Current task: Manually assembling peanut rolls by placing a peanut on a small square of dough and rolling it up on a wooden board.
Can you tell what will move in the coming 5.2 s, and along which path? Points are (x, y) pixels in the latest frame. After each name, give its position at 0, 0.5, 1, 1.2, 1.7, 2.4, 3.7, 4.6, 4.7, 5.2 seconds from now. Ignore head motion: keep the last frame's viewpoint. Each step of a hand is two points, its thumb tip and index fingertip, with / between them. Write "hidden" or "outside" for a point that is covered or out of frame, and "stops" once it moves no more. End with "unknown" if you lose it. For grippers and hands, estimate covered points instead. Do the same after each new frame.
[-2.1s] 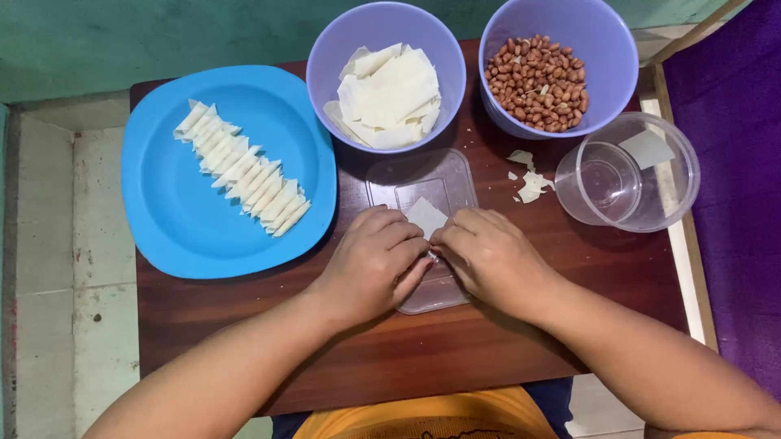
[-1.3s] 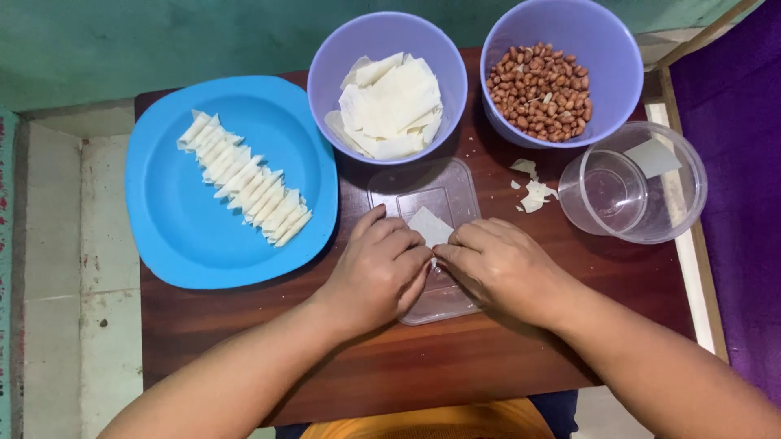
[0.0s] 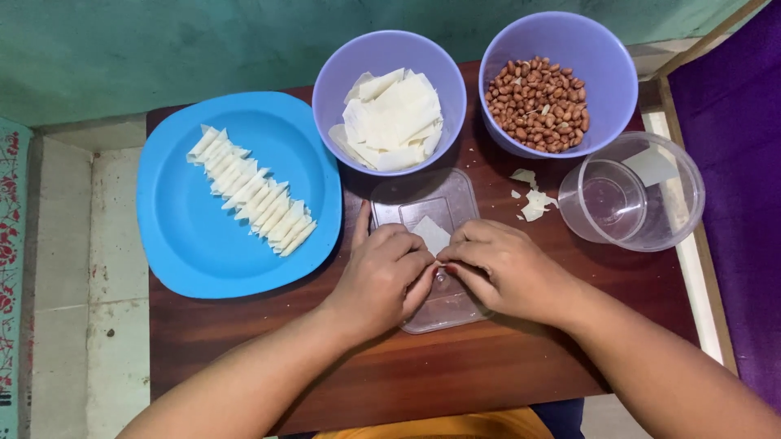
right hand: (452, 265)/(446, 261) (450, 266)/(447, 260) (450, 262)/(449, 259) (450, 262)/(451, 261) (452, 268)/(453, 262) (450, 260)/(457, 263) (447, 264)/(455, 258) (465, 249)/(449, 247) (468, 248)/(450, 248) (462, 253)/(445, 243)

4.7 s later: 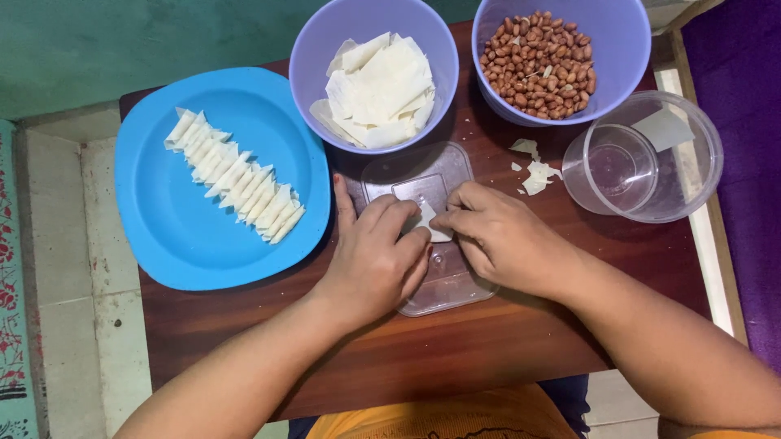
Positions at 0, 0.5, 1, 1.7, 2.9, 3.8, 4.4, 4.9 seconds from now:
small white dough wrapper: (430, 227) (431, 226) (430, 223) (431, 228) (431, 230) (434, 231) (442, 267) (439, 253)
left hand: (429, 242)/(425, 232) (428, 239)/(424, 228) (430, 238)/(424, 229) (426, 236)/(423, 225) (426, 234)/(422, 226) (427, 239)/(424, 228) (426, 272)/(430, 275) (440, 270)/(443, 227)
right hand: (463, 229)/(444, 228) (457, 234)/(438, 224) (442, 242)/(447, 234) (449, 245)/(439, 227) (442, 242)/(441, 230) (445, 250)/(435, 223) (443, 270)/(435, 263) (447, 260)/(448, 260)

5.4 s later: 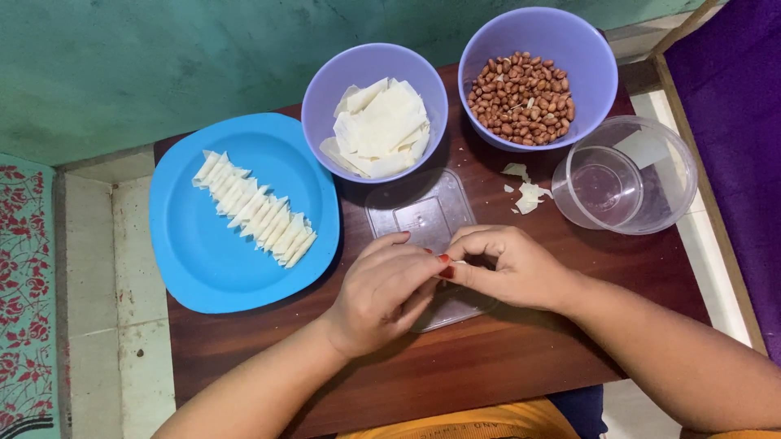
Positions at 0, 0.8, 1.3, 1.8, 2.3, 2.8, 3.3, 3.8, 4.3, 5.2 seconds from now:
small white dough wrapper: (451, 263) (431, 270) (432, 260) (427, 258) (428, 263) (418, 264) (427, 267) (174, 181) (187, 178) (191, 181)
left hand: (438, 274)/(447, 258) (432, 271)/(432, 230) (436, 276)/(407, 216) (434, 272)/(417, 224) (437, 274)/(423, 222) (438, 277)/(423, 227) (418, 274)/(437, 239) (174, 201)/(158, 171) (193, 200)/(183, 167) (190, 201)/(189, 166)
right hand: (445, 270)/(446, 280) (444, 280)/(440, 268) (446, 265)/(441, 258) (439, 272)/(438, 259) (440, 273)/(438, 244) (441, 269)/(442, 268) (443, 272)/(436, 262) (451, 271)/(436, 262) (454, 274)/(439, 268) (452, 276)/(437, 273)

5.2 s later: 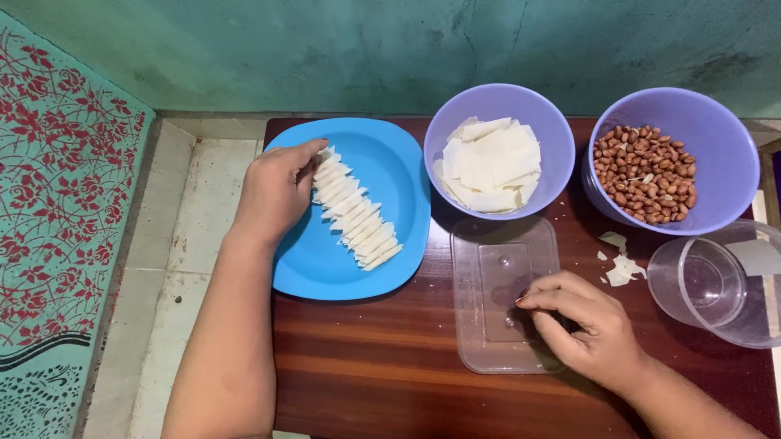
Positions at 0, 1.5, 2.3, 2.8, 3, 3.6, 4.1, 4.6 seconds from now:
small white dough wrapper: (322, 155) (351, 156) stops
small white dough wrapper: hidden hidden hidden (524, 160) (517, 233) (518, 300) (515, 307) (516, 279)
left hand: (309, 172)/(320, 141) (499, 152)/(507, 141) (517, 177)/(512, 159) (512, 154)/(509, 162) (496, 216)/(516, 215) (496, 327)/(504, 314) (502, 343)/(505, 324) (501, 345)/(501, 325)
right hand: (539, 315)/(524, 307) (547, 317)/(534, 310) (545, 322)/(533, 315) (546, 316)/(532, 306) (551, 296)/(549, 266) (529, 302)/(530, 274) (528, 286)/(528, 284) (535, 309)/(526, 298)

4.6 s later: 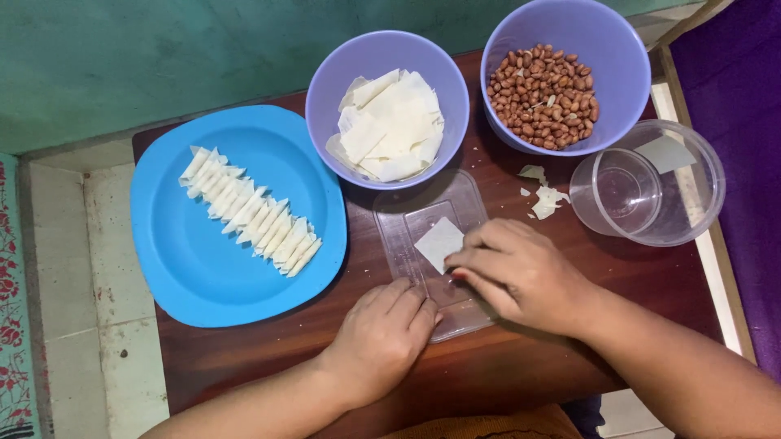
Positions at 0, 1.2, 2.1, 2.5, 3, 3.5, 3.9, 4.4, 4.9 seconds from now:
small white dough wrapper: (439, 245) (440, 259) (444, 260) (443, 259) (441, 259) (441, 261) (443, 253) stops
left hand: (439, 319)/(435, 299) (439, 322)/(440, 295) (447, 323)/(431, 277) (450, 323)/(430, 272) (450, 326)/(436, 277) (450, 333)/(442, 285) (452, 329)/(444, 283) (450, 327)/(446, 283) (448, 323)/(446, 280)
right hand: (465, 271)/(453, 263) (476, 285)/(458, 275) (497, 259)/(470, 245) (497, 268)/(466, 252) (497, 262)/(461, 250) (495, 266)/(463, 258) (513, 250)/(493, 232) (580, 135)/(557, 79) (538, 106)/(504, 80)

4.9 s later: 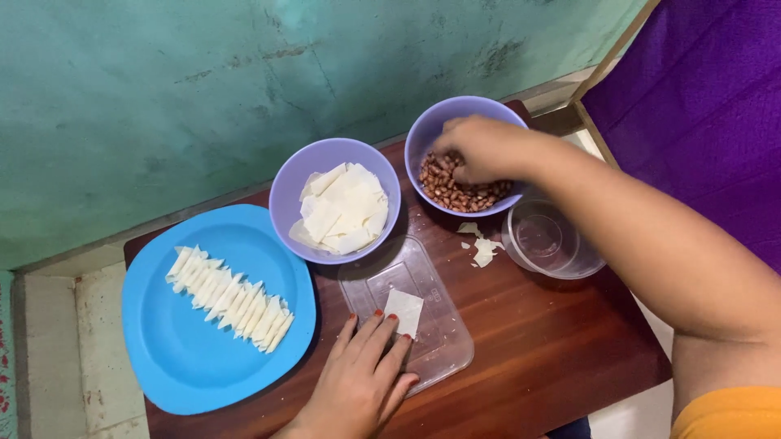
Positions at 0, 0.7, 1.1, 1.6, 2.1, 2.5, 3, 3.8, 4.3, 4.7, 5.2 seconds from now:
left hand: (416, 377)/(408, 336) (418, 375)/(407, 336) (414, 377)/(403, 338) (415, 375)/(406, 337) (415, 375)/(407, 336) (416, 375)/(406, 334) (415, 374)/(405, 334) (412, 371)/(401, 332) (408, 353)/(402, 322) (406, 339)/(405, 315) (398, 326)/(400, 317)
right hand: (463, 173)/(433, 155) (485, 183)/(436, 145) (465, 145)/(443, 137) (451, 171)/(430, 167) (446, 176)/(427, 168) (444, 171)/(425, 167) (451, 164)/(434, 159) (483, 189)/(475, 181) (422, 312)/(422, 303) (421, 320)/(419, 312) (419, 329)/(422, 316)

